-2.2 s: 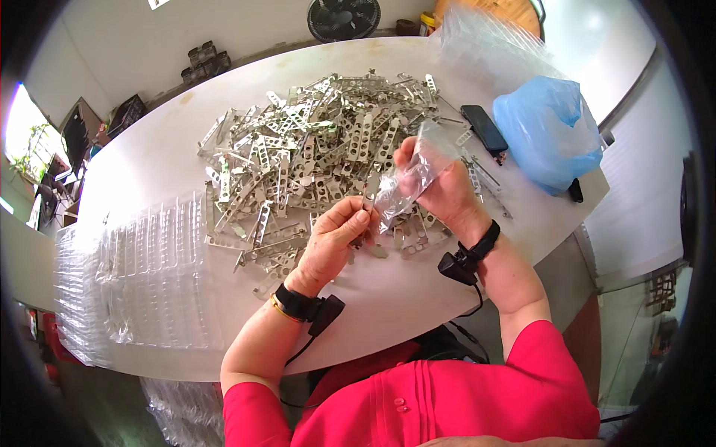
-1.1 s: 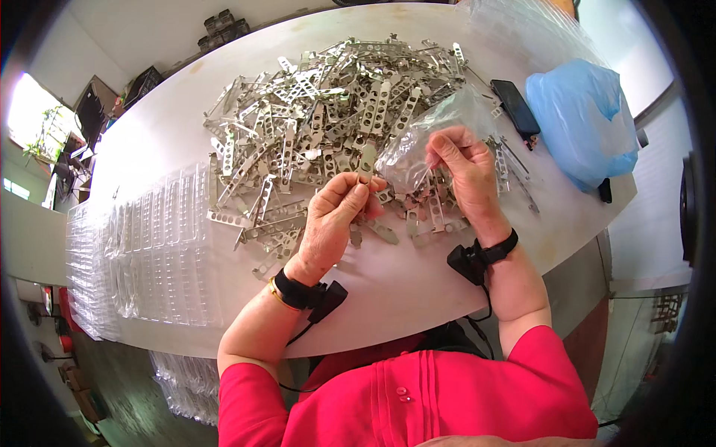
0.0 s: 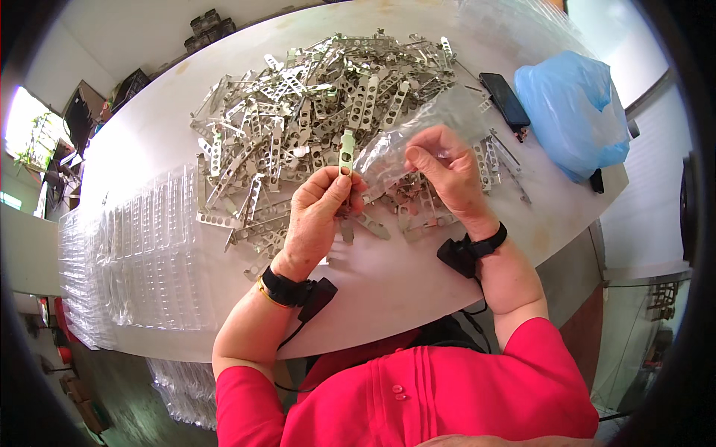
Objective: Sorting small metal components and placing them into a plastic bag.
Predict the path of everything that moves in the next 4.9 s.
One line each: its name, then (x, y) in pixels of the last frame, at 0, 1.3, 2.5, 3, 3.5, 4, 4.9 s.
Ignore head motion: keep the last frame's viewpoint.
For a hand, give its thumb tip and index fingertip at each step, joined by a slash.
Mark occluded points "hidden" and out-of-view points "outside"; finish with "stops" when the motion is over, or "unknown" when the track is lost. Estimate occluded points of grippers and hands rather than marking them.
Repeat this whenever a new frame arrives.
small clear plastic bag: (417, 142) (415, 143) (429, 132) (417, 148) (407, 161) (406, 158) (398, 167)
perforated metal strip: (346, 172) (343, 172) (356, 178) (367, 192) (369, 198) (370, 194) (378, 193)
left hand: (344, 177)/(356, 179) (341, 178)/(352, 175) (357, 187)/(366, 191) (369, 198)/(373, 189) (373, 203)/(374, 184) (374, 204)/(373, 198) (381, 201)/(373, 177)
right hand: (412, 151)/(413, 148) (418, 142)/(421, 140) (457, 118)/(451, 122) (433, 131)/(429, 135) (409, 152)/(406, 160) (391, 180)/(391, 168) (375, 214)/(375, 199)

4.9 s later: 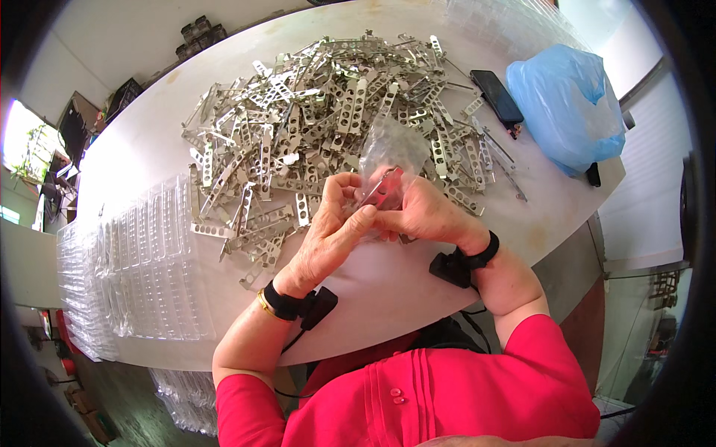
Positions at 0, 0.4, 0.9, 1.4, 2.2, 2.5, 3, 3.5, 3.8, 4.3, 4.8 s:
small clear plastic bag: (388, 171) (374, 169) (376, 178) (375, 179) (375, 182) (374, 189) (376, 191) (388, 180) (386, 186) (385, 164) (378, 173)
perforated metal strip: (369, 198) (360, 190) (363, 193) (363, 190) (362, 190) (364, 192) (375, 187) (390, 171) (386, 176) (390, 156) (383, 165)
left hand: (371, 206)/(364, 182) (357, 195)/(358, 190) (360, 197)/(362, 188) (363, 194)/(371, 199) (360, 198)/(367, 205) (361, 200)/(366, 208) (349, 190)/(361, 190) (351, 198)/(362, 175) (351, 197)/(357, 183) (329, 183)/(333, 178) (340, 186)/(347, 184)
right hand: (367, 220)/(366, 204) (368, 211)/(361, 198) (366, 217)/(355, 210) (364, 219)/(355, 194) (366, 212)/(348, 188) (377, 191)/(375, 182) (391, 172)/(390, 172) (411, 148)/(408, 149) (406, 156)/(402, 158) (420, 138)/(415, 139) (409, 147)/(403, 150)

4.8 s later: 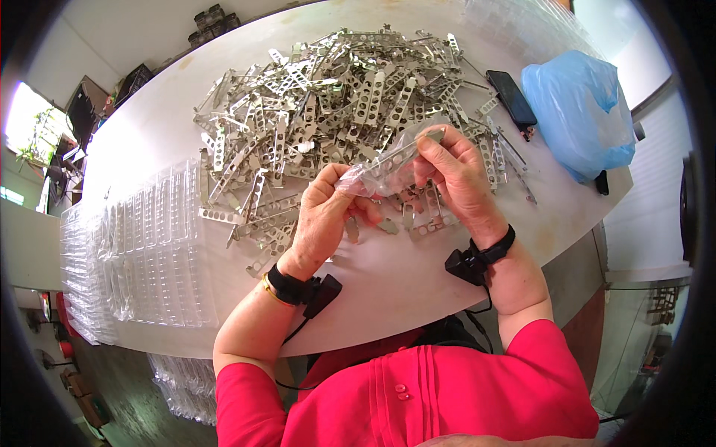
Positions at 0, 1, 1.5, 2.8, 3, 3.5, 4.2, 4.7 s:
small clear plastic bag: (394, 165) (395, 147) (397, 151) (395, 153) (392, 153) (388, 170) (381, 196) (381, 194)
perforated metal strip: (398, 158) (404, 145) (404, 150) (402, 147) (400, 147) (395, 162) (380, 187) (381, 185)
left hand: (354, 177)/(361, 175) (327, 171)/(342, 169) (353, 180)/(360, 188) (336, 172)/(351, 178) (332, 171)/(345, 175) (330, 172)/(324, 160) (380, 198)/(378, 193) (376, 195)/(376, 193)
right hand: (426, 141)/(420, 144) (442, 129)/(437, 131) (437, 134)/(436, 134) (445, 129)/(440, 129) (448, 126)/(442, 129) (429, 142)/(428, 142) (399, 177)/(398, 172) (407, 159)/(399, 156)

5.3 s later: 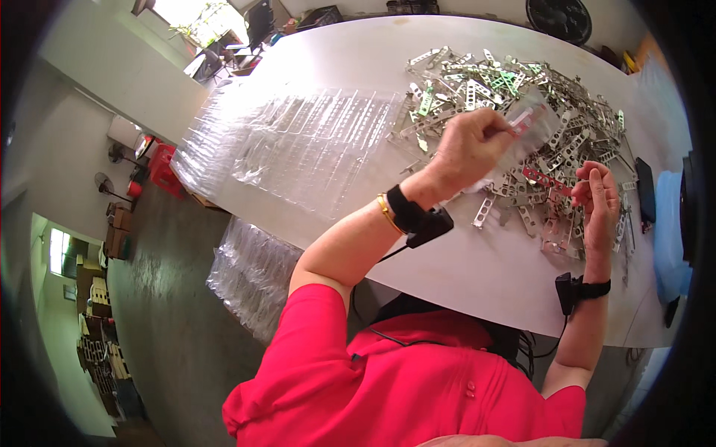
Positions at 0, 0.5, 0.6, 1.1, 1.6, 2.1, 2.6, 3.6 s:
small clear plastic bag: (517, 134) (332, 83) (290, 88) (273, 91) (290, 96) (301, 108) (302, 109) hidden
perforated metal strip: (516, 129) (331, 76) (294, 83) (274, 88) (291, 94) (303, 106) (305, 108) hidden
left hand: (507, 140)/(507, 136) (330, 82)/(327, 83) (292, 90)/(290, 91) (272, 95)/(270, 98) (285, 100)/(283, 102) (291, 112)/(289, 112) (293, 112)/(291, 111) (417, 56)/(417, 49)

